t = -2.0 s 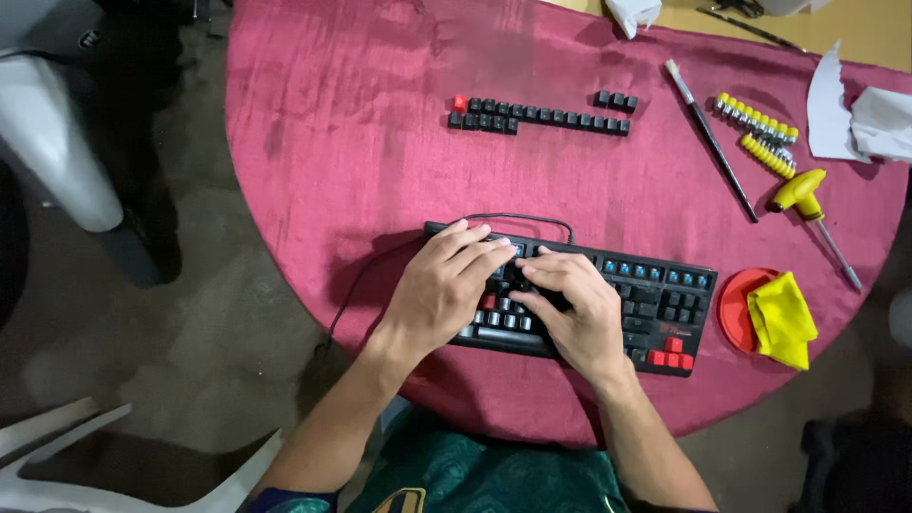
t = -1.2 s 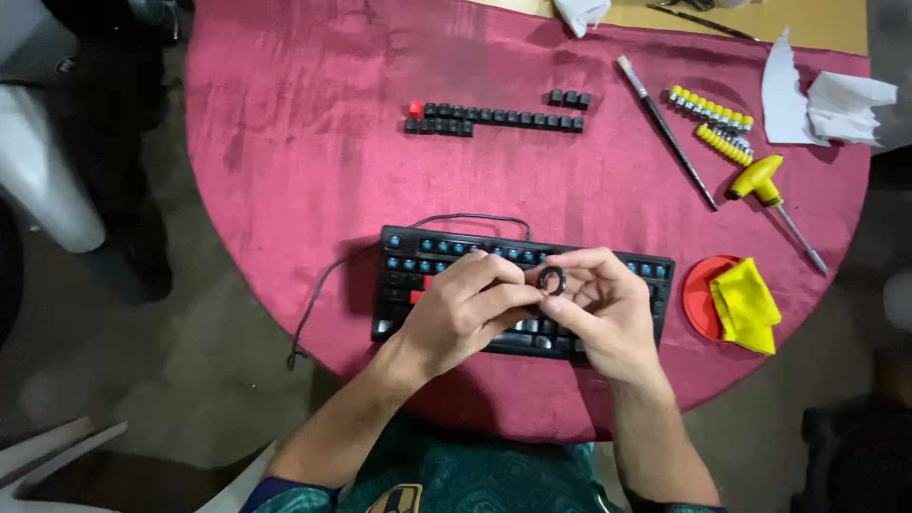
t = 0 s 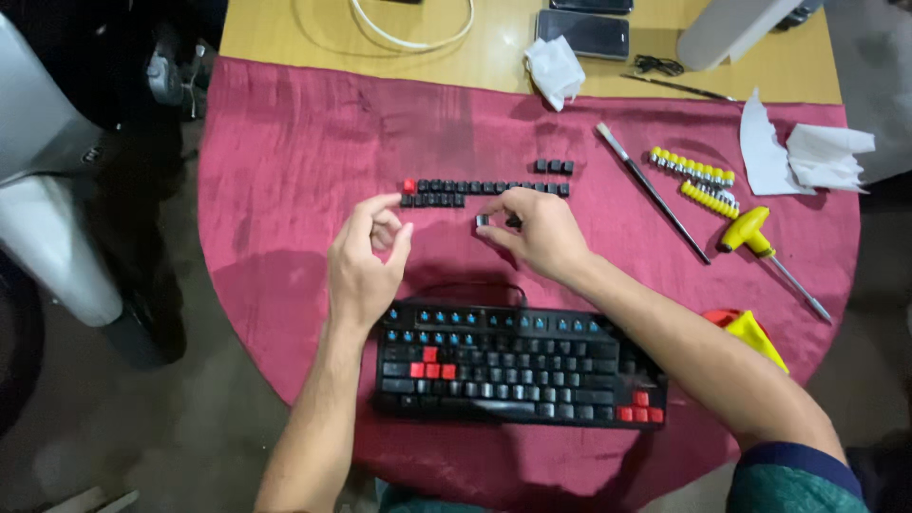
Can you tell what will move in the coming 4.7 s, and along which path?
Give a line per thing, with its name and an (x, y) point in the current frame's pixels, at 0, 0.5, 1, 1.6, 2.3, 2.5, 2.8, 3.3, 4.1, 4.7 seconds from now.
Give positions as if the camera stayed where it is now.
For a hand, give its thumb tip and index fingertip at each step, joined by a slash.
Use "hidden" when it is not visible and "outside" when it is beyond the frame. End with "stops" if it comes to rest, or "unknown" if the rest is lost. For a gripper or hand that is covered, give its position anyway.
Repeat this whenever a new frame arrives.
black ring keycap puller: (514, 221) (508, 215) (502, 209) (538, 346) (504, 414) (497, 373) (485, 349) (485, 346) (548, 367) (570, 343)
black keycap: (482, 221) (476, 210) (473, 201) stops
black keycap: hidden hidden hidden hidden hidden hidden hidden hidden (505, 382) (561, 387)
left hand: (407, 226)/(398, 198) (396, 229)/(387, 205) (399, 234)/(391, 209) (527, 395)/(512, 358) (502, 425)/(495, 405) (491, 382)/(485, 347) (461, 356)/(456, 323) (458, 353)/(476, 324) (469, 357)/(480, 321) (560, 383)/(561, 371)
right hand: (481, 236)/(485, 213) (479, 223)/(486, 209) (477, 212)/(485, 205) (542, 350)/(546, 338) (500, 453)/(515, 408) (484, 389)/(504, 370) (478, 359)/(493, 341) (481, 356)/(494, 343) (528, 375)/(554, 347) (561, 358)/(564, 325)

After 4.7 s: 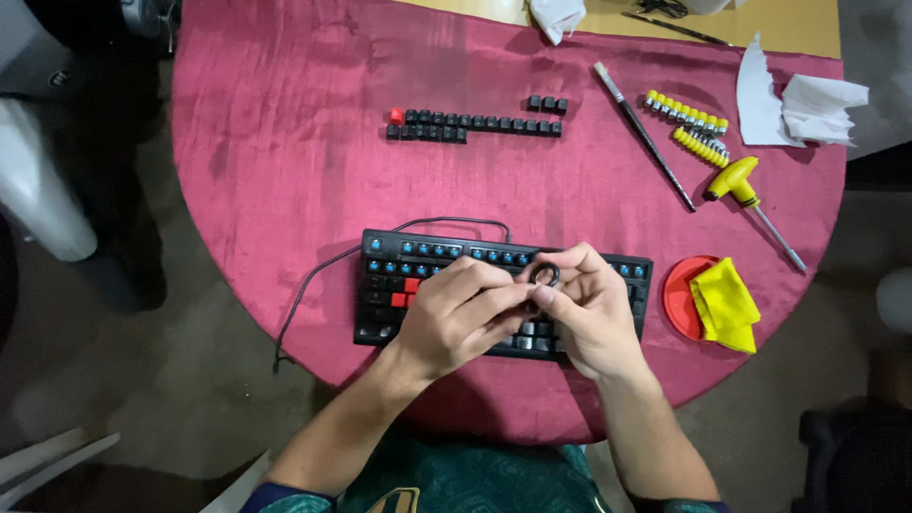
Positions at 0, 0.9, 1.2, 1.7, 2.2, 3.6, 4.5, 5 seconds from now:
black ring keycap puller: (544, 275) (544, 211) (515, 147) (510, 144) (506, 144) (491, 360) (484, 277) (482, 278)
black keycap: (530, 302) (498, 221) (484, 145) (481, 136) stops
left hand: (530, 302)/(531, 289) (470, 229)/(481, 195) (382, 165)/(378, 143) (391, 144)/(384, 134) (391, 145)/(383, 135) (491, 365)/(484, 352) (472, 340)/(467, 240) (471, 337)/(468, 251)
right hand: (535, 289)/(540, 257) (502, 232)/(494, 207) (486, 157)/(493, 137) (485, 152)/(491, 140) (482, 148)/(488, 139) (487, 384)/(505, 352) (483, 288)/(490, 273) (479, 290)/(487, 272)

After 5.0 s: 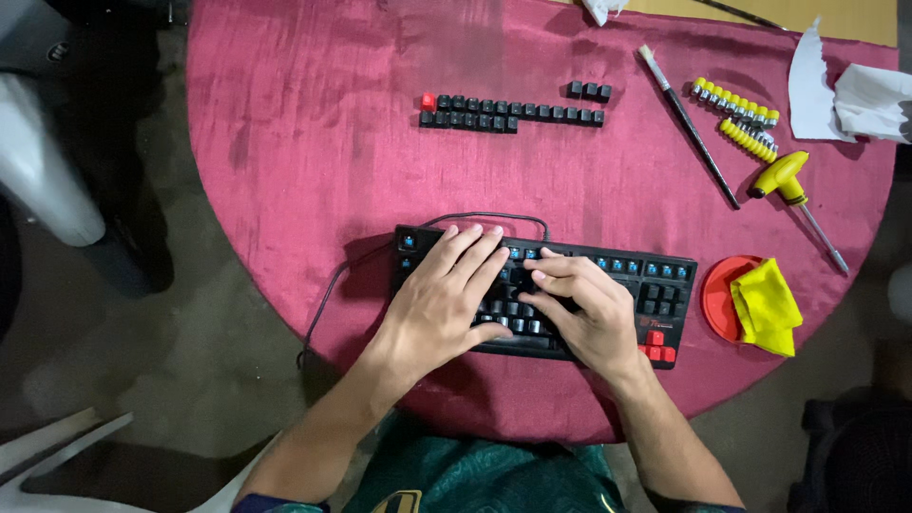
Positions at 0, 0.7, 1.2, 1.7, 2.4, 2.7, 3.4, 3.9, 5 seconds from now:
black ring keycap puller: (524, 281) (521, 277) (577, 308) (602, 334) (633, 304) (624, 294) (563, 140) stops
black keycap: hidden hidden (556, 322) (599, 365) (594, 310) (583, 292) (540, 136) (530, 130) (525, 123)
left hand: (506, 338)/(507, 251) (507, 331)/(506, 249) (530, 321)/(536, 290) (592, 368)/(597, 353) (575, 317)/(590, 310) (570, 292)/(576, 288) (428, 134)/(425, 127) (424, 139)/(423, 133) (425, 141)/(422, 136)
right hand: (520, 293)/(530, 276) (521, 289)/(531, 276) (575, 333)/(595, 305) (598, 359)/(608, 327) (578, 328)/(574, 303) (574, 303)/(569, 277) (538, 148)/(541, 127) stops

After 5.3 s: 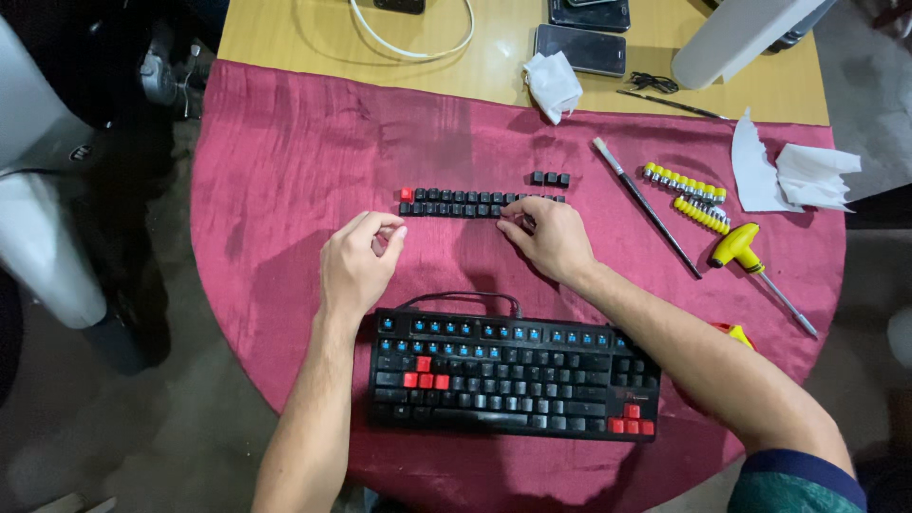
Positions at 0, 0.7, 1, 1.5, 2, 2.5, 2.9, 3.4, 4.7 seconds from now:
black ring keycap puller: (526, 222) (572, 466) (547, 437) (521, 366) (511, 362) (512, 365) (513, 367) (516, 367) (565, 403)
left hand: (403, 232)/(402, 227) (560, 468)/(550, 447) (543, 452)/(537, 428) (495, 429)/(483, 327) (499, 454)/(485, 328) (486, 444)/(493, 327) (485, 445)/(493, 325) (485, 440)/(492, 326) (555, 436)/(555, 423)
right hand: (504, 226)/(504, 213) (571, 488)/(571, 478) (550, 459)/(564, 426) (517, 374)/(523, 361) (512, 371)/(514, 366) (512, 373)/(517, 372) (512, 378)/(516, 373) (513, 378)/(519, 368) (558, 426)/(572, 390)

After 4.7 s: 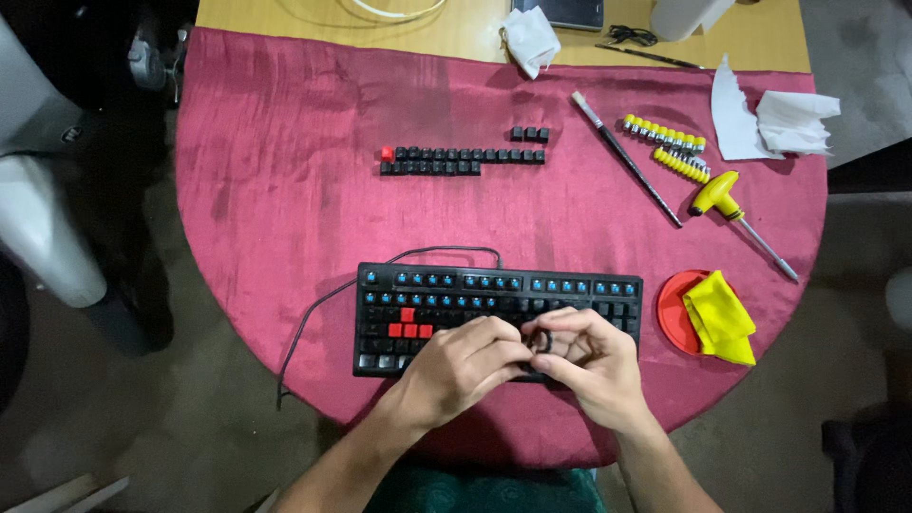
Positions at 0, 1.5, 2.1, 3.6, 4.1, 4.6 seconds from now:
black ring keycap puller: (542, 341) (525, 178) (520, 175) (560, 404) (534, 357) (518, 308)
black keycap: (527, 365) (495, 173) stops
left hand: (529, 367)/(529, 355) (384, 182)/(379, 169) (385, 183)/(384, 173) (555, 421)/(555, 408) (532, 362)/(522, 347) (489, 392)/(490, 268)
right hand: (535, 363)/(547, 328) (501, 188)/(508, 172) (494, 181)/(503, 175) (551, 404)/(566, 413) (515, 385)/(533, 350) (505, 321)/(520, 300)

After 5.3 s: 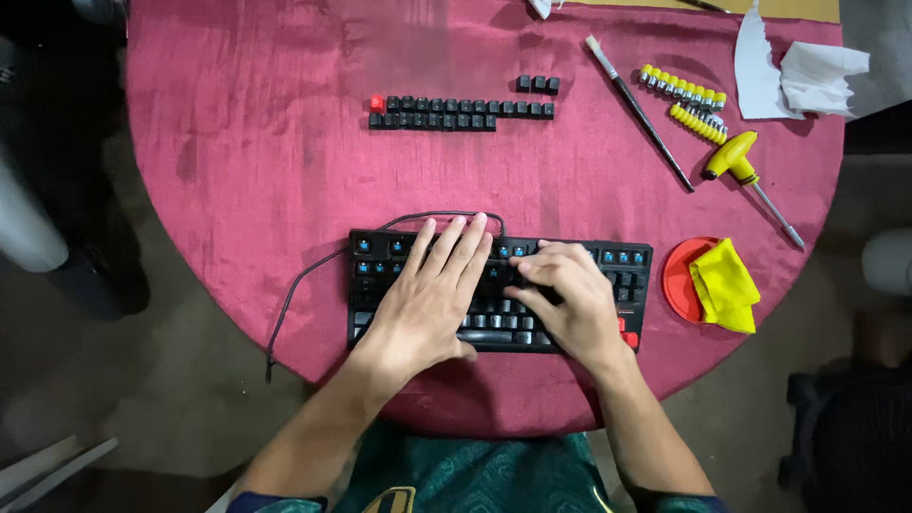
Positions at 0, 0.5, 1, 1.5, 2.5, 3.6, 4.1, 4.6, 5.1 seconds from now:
black ring keycap puller: (516, 276) (514, 280) (569, 302) (569, 319) (608, 279) (541, 127) (540, 126) (586, 285) (568, 312)
black keycap: hidden hidden (542, 308) (558, 347) (546, 273) (506, 125) (505, 121) (519, 118) (519, 118)
left hand: (468, 360)/(488, 238) (467, 358)/(489, 238) (510, 350)/(507, 240) (550, 345)/(560, 332) (518, 258)/(516, 255) (376, 184)/(374, 184) (376, 184)/(375, 184) (564, 328)/(559, 282) (564, 324)/(565, 302)
right hand: (506, 286)/(520, 269) (506, 285)/(518, 278) (553, 321)/(579, 287) (554, 344)/(568, 305) (536, 289)/(543, 260) (506, 139)/(513, 125) (506, 135)/(515, 125) (589, 301)/(578, 296) (564, 337)/(589, 299)

